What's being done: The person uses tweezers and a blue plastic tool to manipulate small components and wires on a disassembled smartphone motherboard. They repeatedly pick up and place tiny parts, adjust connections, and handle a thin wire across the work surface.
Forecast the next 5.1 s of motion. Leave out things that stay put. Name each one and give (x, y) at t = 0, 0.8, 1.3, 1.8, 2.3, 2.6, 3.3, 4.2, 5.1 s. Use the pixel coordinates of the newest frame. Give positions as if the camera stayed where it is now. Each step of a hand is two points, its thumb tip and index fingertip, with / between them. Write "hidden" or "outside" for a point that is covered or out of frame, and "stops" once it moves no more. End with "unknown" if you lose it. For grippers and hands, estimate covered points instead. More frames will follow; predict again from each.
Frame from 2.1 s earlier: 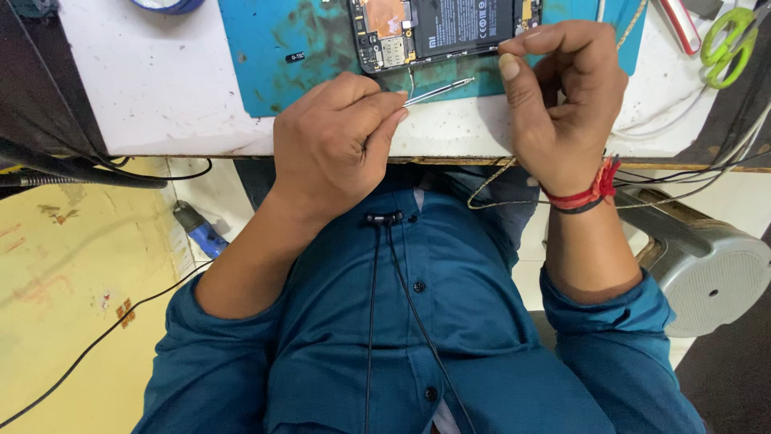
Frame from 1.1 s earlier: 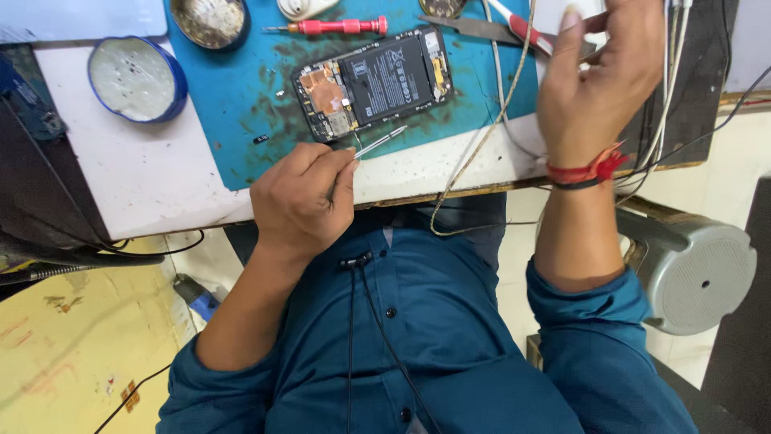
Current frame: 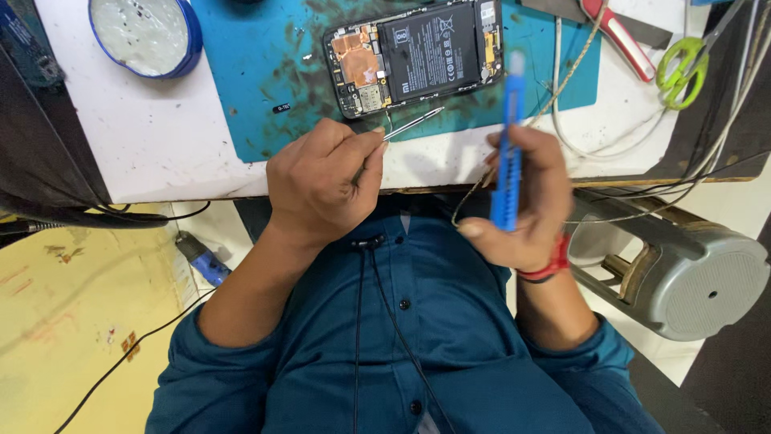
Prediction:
blue plastic cutter: (510, 151) (477, 177) stops
right hand: (462, 218)/(523, 126) (466, 167)/(467, 154) (467, 163)/(467, 151) (465, 164)/(467, 152) (464, 166)/(465, 153) (464, 166)/(465, 153) (462, 171)/(461, 160) (465, 164)/(465, 152) (465, 165)/(464, 154)

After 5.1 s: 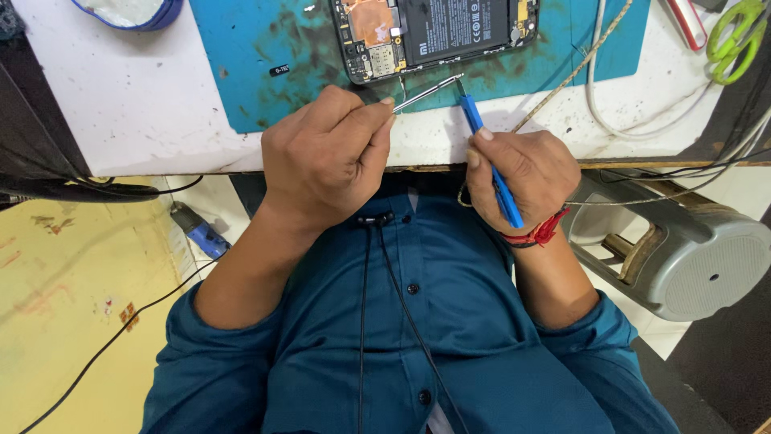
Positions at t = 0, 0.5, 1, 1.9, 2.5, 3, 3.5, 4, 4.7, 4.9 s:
metal tweezers: (405, 104) (405, 104) (403, 104) (404, 104) (404, 105) (403, 104) (404, 103) (404, 103) (395, 109) (391, 113)
blue plastic cutter: (492, 160) (513, 155) (512, 151) (505, 155) (496, 157) (487, 160) (495, 159) (495, 158) (493, 159) (507, 159)
right hand: (480, 144)/(482, 133) (494, 137)/(496, 127) (493, 133)/(499, 123) (490, 137)/(493, 126) (484, 142)/(484, 128) (480, 143)/(480, 129) (480, 142)/(481, 129) (481, 142)/(482, 127) (480, 141)/(483, 129) (494, 142)/(502, 131)

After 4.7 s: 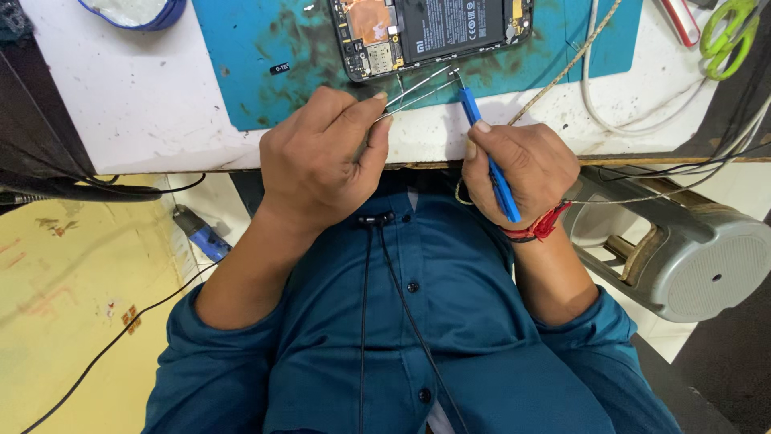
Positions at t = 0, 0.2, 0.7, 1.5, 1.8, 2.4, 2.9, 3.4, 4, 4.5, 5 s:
metal tweezers: (392, 106) (390, 111) (379, 153) (628, 208) (660, 92) (620, 47) (608, 63) (643, 69) (696, 33) (700, 17) (701, 12)
blue plastic cutter: (489, 154) (502, 154) (730, 43) outside stops
left hand: (385, 120)/(382, 100) (376, 126)/(374, 103) (360, 150)/(351, 126) (466, 228)/(466, 214) (424, 207)/(408, 208) (372, 143)/(344, 175) (372, 161)/(345, 182) outside outside outside outside
right hand: (477, 138)/(480, 125) (490, 138)/(498, 127) (671, 64)/outside (600, 165)/(595, 135) (609, 75)/(633, 50) (594, 42)/(614, 13) (593, 49)/(614, 34) (600, 70)/(625, 49) (620, 63)/(648, 38) (620, 56)/(650, 31) (621, 56)/(649, 31)

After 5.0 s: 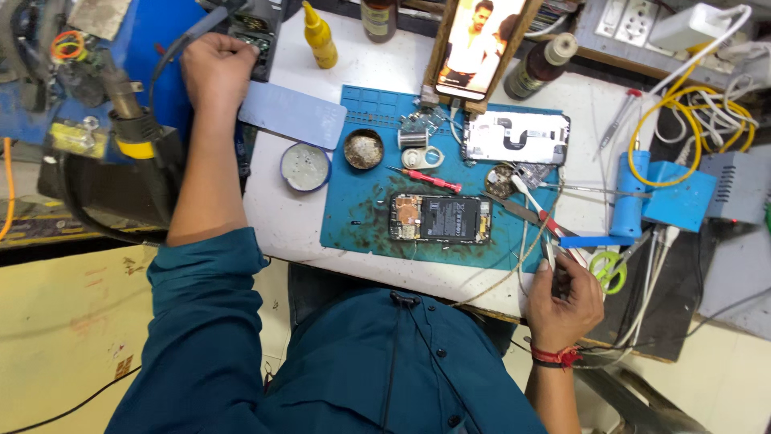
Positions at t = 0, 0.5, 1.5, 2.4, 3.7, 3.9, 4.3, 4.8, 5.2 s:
thin blue-grey button strip: hidden hidden hidden hidden hidden (454, 266) (461, 290) stops
left hand: (251, 47)/(243, 50) (242, 52)/(237, 54) (232, 35)/(237, 46) (231, 36)/(236, 49) (422, 231)/(411, 216) (444, 273)/(438, 255) (451, 295)/(447, 273) stops
right hand: (546, 266)/(559, 257) (546, 265)/(559, 258) (546, 263)/(558, 257) (547, 261)/(558, 256) (530, 273)/(544, 263) (479, 290)/(493, 268) (476, 298)/(487, 276) (476, 300)/(483, 281) (476, 301)/(483, 283)

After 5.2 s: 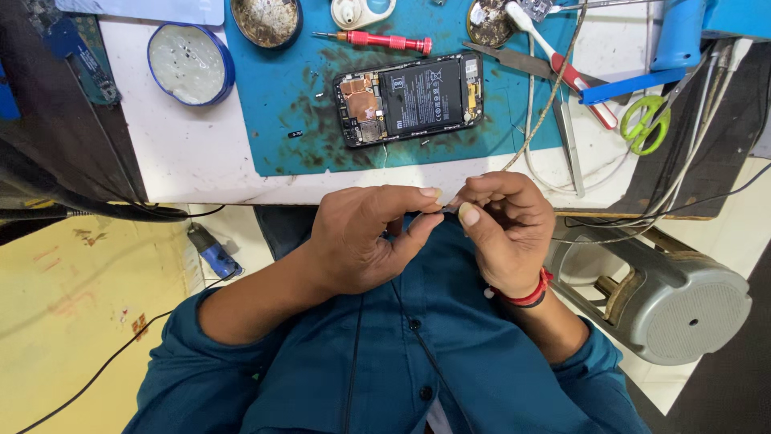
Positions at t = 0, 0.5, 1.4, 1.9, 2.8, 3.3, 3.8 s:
thin blue-grey button strip: (447, 210) (451, 213) (452, 217) (452, 218) (453, 221) stops
left hand: (438, 221)/(426, 195) (438, 223)/(430, 202) (442, 227)/(427, 200) (443, 227)/(431, 202) (435, 228)/(433, 208) stops
right hand: (469, 209)/(476, 184) (475, 213)/(483, 187) (474, 209)/(493, 196) (474, 215)/(497, 201) (476, 223)/(504, 203) stops

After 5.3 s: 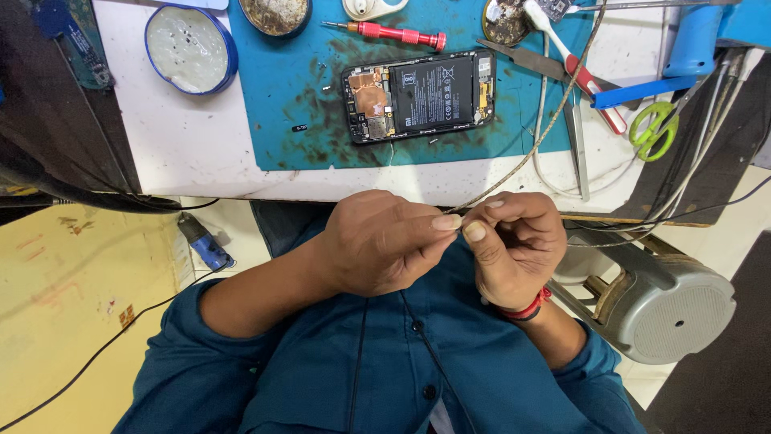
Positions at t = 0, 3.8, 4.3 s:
thin blue-grey button strip: (461, 225) (532, 114) (530, 116)
right hand: (475, 224)/(497, 213) (545, 114)/(560, 111) (545, 115)/(560, 113)

